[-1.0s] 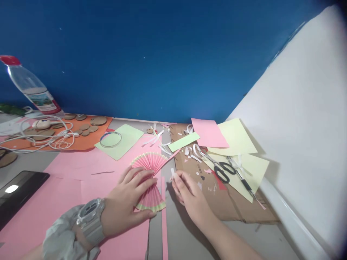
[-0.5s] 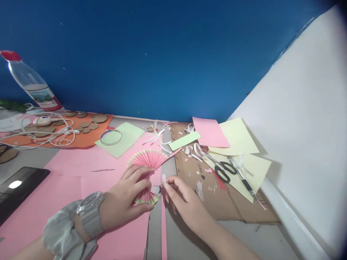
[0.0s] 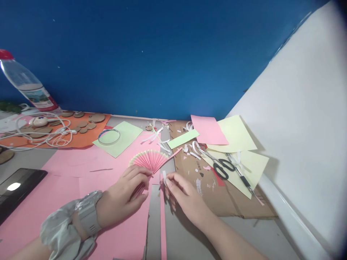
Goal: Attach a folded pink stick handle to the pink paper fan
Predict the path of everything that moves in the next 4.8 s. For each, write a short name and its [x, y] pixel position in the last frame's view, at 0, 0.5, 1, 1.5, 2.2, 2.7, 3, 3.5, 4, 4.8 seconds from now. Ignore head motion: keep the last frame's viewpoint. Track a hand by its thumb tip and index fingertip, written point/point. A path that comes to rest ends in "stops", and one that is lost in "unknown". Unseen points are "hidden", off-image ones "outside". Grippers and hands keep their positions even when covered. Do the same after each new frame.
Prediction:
pink pleated paper fan: [149, 164] [149, 162] [140, 157] [140, 157] [140, 157] [140, 157] [140, 157] [142, 157] [147, 155] [158, 162]
white double-sided tape strip: [165, 177] [173, 173] [172, 171] [170, 173] [159, 176] [170, 185] [165, 185] [183, 180] [176, 184] [160, 179]
left hand: [144, 191]/[149, 192] [141, 182]/[151, 180] [147, 193]/[146, 192] [157, 207]/[151, 195] [144, 186]/[143, 201] [152, 201]/[160, 201] [153, 204]/[161, 204] [146, 186]/[138, 166] [137, 175]/[137, 168] [147, 179]/[143, 174]
right hand: [169, 178]/[167, 188] [172, 174]/[173, 178] [173, 173]/[176, 184] [180, 174]/[172, 174] [173, 183]/[167, 171] [167, 188]/[165, 190] [167, 185]/[161, 184] [182, 172]/[182, 182] [174, 177]/[177, 190] [170, 177]/[162, 180]

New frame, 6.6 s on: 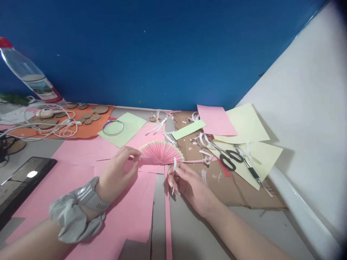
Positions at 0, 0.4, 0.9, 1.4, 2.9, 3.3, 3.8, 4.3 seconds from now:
pink pleated paper fan: [160, 154] [154, 150] stops
folded pink paper stick: [168, 212] [168, 212] [168, 212] [168, 206] [165, 215] [158, 181] [185, 224] [176, 215]
white double-sided tape strip: [175, 170] [179, 167] [185, 174] [183, 170] [165, 184] [155, 194] [159, 185] [160, 185]
left hand: [138, 161]/[142, 156] [153, 185]/[160, 174] [163, 205]/[170, 187] [169, 211]/[165, 174] [160, 179]/[161, 190] [160, 178]/[165, 178] [160, 185]/[161, 198] [161, 187]/[164, 203]
right hand: [176, 166]/[173, 174] [177, 169]/[179, 182] [192, 164]/[191, 171] [193, 163]/[191, 170] [167, 183]/[172, 201] [157, 199]/[166, 217] [161, 185]/[166, 203] [161, 185]/[167, 204]

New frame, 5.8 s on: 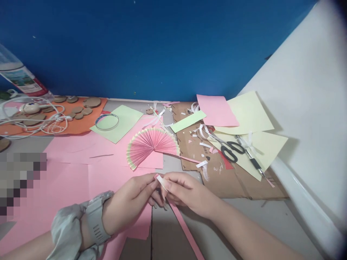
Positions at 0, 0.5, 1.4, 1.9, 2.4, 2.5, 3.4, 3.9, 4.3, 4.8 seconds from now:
white double-sided tape strip: [161, 181] [159, 179] [159, 182] [159, 181] [159, 182] [159, 183] [155, 182] [155, 178] stops
left hand: [161, 180]/[164, 195] [160, 180]/[162, 195] [159, 181]/[161, 196] [160, 183]/[162, 198] [160, 180]/[161, 197] [159, 178]/[162, 196] [153, 173]/[164, 174] [150, 165]/[159, 170] stops
right hand: [163, 179]/[168, 200] [158, 179]/[164, 198] [159, 178]/[165, 198] [160, 180]/[165, 201] [160, 179]/[164, 200] [159, 180]/[164, 200] [154, 182]/[156, 195] [160, 185]/[166, 199] stops

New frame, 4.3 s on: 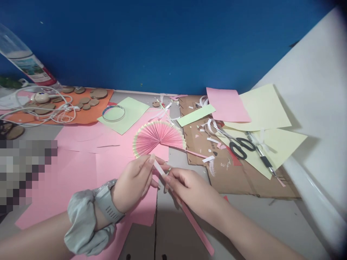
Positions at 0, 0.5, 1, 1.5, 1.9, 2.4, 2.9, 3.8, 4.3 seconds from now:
folded pink paper stick: [182, 204] [181, 204] [181, 203] [179, 200] [174, 198] [167, 185] [168, 179] [164, 179] [164, 178]
white double-sided tape strip: [160, 170] [159, 169] [160, 169] [161, 170] [160, 175] [151, 164] [152, 159] [150, 156] [150, 156]
left hand: [157, 156]/[164, 165] [156, 156]/[166, 164] [156, 156]/[169, 163] [163, 161]/[167, 165] [155, 155]/[161, 162] [145, 144]/[152, 152] [153, 147]/[150, 152] [162, 161]/[158, 158] [148, 150]/[147, 162]
right hand: [166, 174]/[171, 192] [166, 175]/[171, 191] [165, 174]/[174, 190] [167, 171]/[171, 191] [167, 174]/[169, 195] [165, 182]/[169, 185] [167, 175]/[175, 192] [162, 175]/[169, 191] [163, 177]/[169, 191]

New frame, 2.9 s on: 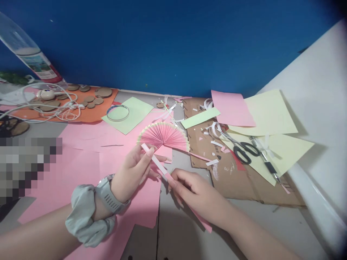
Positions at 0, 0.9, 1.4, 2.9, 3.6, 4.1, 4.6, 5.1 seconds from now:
folded pink paper stick: [172, 181] [168, 181] [168, 180] [169, 202] [173, 190] [170, 180] [165, 183] [167, 190]
white double-sided tape strip: [156, 161] [154, 158] [154, 158] [161, 175] [171, 167] [183, 161] [171, 162] [168, 171]
left hand: [158, 149]/[154, 153] [167, 163]/[162, 159] [153, 151]/[151, 163] [171, 183]/[164, 190] [149, 160]/[154, 179] [172, 179]/[171, 191] [171, 177]/[165, 193] [170, 186]/[158, 197]
right hand: [171, 177]/[178, 195] [166, 177]/[172, 194] [168, 179]/[173, 194] [166, 197]/[176, 199] [170, 195]/[175, 193] [177, 163]/[178, 169] [175, 178]/[170, 178] [174, 185]/[171, 187]

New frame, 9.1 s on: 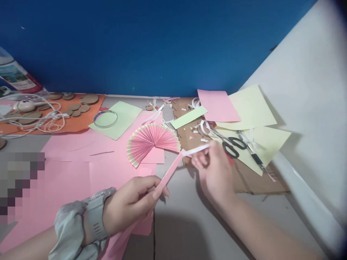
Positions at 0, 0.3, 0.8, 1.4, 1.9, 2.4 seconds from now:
folded pink paper stick: [157, 192] [159, 187] [163, 188] [189, 191] [180, 197] [181, 198]
left hand: [163, 187]/[168, 197] [163, 187]/[168, 193] [165, 187]/[168, 203] [166, 194]/[169, 196] [138, 155]/[134, 158] [142, 159]/[141, 165]
right hand: [210, 143]/[206, 158] [210, 141]/[204, 148] [171, 177]/[159, 178] [185, 156]/[183, 163] [179, 165]/[180, 172] [179, 161]/[175, 168]

